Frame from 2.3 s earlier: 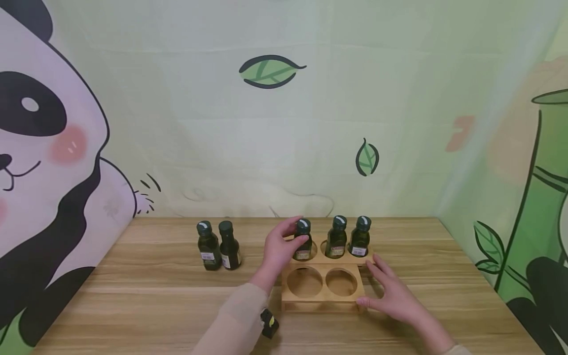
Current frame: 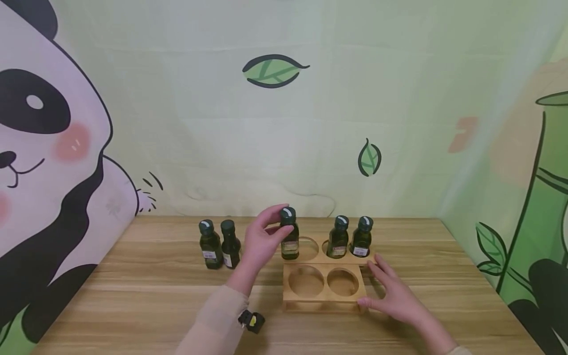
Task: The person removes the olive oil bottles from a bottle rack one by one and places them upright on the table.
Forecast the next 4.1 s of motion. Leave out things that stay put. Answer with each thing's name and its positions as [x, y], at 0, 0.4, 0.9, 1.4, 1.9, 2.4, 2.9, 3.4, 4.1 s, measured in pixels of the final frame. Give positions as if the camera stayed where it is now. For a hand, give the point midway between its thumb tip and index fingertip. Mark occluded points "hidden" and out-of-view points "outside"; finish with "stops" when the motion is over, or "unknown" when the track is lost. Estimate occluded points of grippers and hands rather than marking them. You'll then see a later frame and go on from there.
dark green olive oil bottle: [289, 236] [278, 239] [266, 242] [253, 246] [241, 255] [233, 260] [228, 263] [224, 266] [223, 266]
left hand: [287, 213] [276, 216] [266, 219] [253, 223] [243, 231] [235, 237] [230, 240] [227, 243] [225, 244]

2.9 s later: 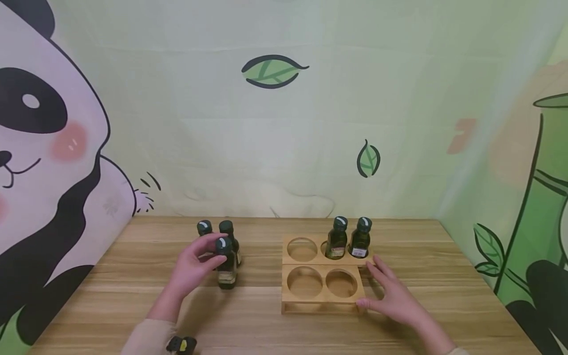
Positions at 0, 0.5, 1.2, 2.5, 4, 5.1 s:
left hand: [228, 241] [225, 244] [223, 245] [211, 242] [228, 238] [269, 243]

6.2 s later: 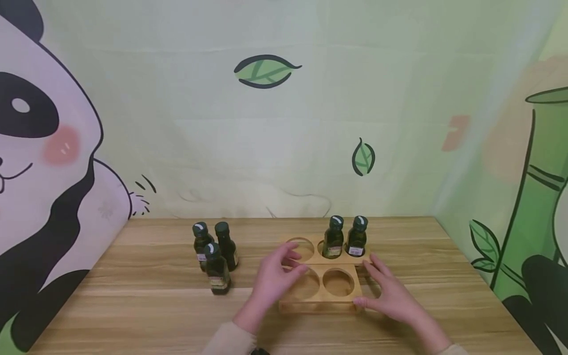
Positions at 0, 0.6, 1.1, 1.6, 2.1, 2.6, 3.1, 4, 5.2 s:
dark green olive oil bottle: [333, 240] [333, 240] [333, 240] [333, 240] [333, 240] [333, 240] [334, 239] [332, 234] [318, 244]
left hand: [300, 249] [317, 243] [324, 229] [329, 220] [329, 216] [331, 217] [332, 219] [328, 211] [316, 218]

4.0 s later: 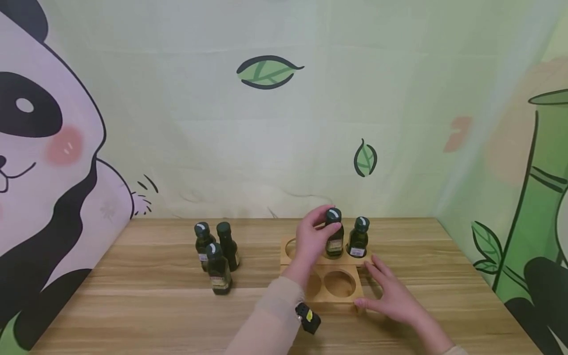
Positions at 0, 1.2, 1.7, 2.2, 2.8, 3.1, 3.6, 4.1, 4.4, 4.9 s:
dark green olive oil bottle: [334, 235] [320, 245] [306, 253] [287, 257] [269, 261] [260, 265] [250, 270] [232, 278] [217, 282] [199, 281]
left hand: [330, 212] [318, 219] [306, 226] [287, 230] [270, 235] [261, 238] [251, 244] [234, 250] [221, 252] [201, 252]

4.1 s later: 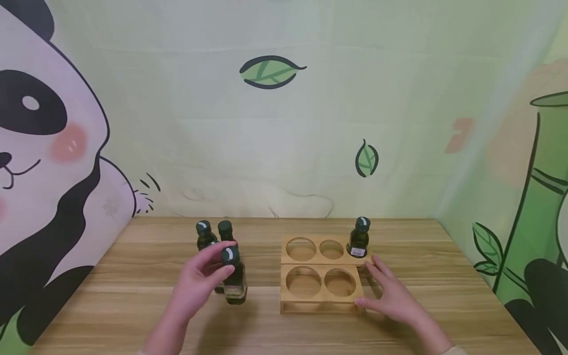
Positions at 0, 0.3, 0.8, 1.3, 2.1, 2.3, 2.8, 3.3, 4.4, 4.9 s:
dark green olive oil bottle: [233, 276] [218, 281] [200, 279] [190, 274] [194, 267] stops
left hand: [236, 248] [222, 251] [202, 250] [193, 246] [196, 241] [197, 242] [197, 241] [196, 238] [188, 232] [197, 232]

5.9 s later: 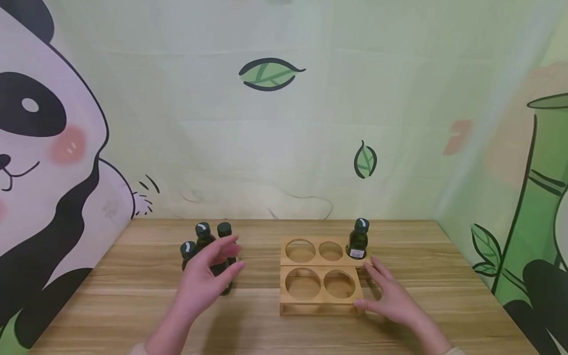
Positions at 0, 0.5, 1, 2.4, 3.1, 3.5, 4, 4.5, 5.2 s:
left hand: [243, 244] [263, 248] [287, 251] [338, 236] [345, 226] [348, 223] [349, 219] [351, 219] [356, 220]

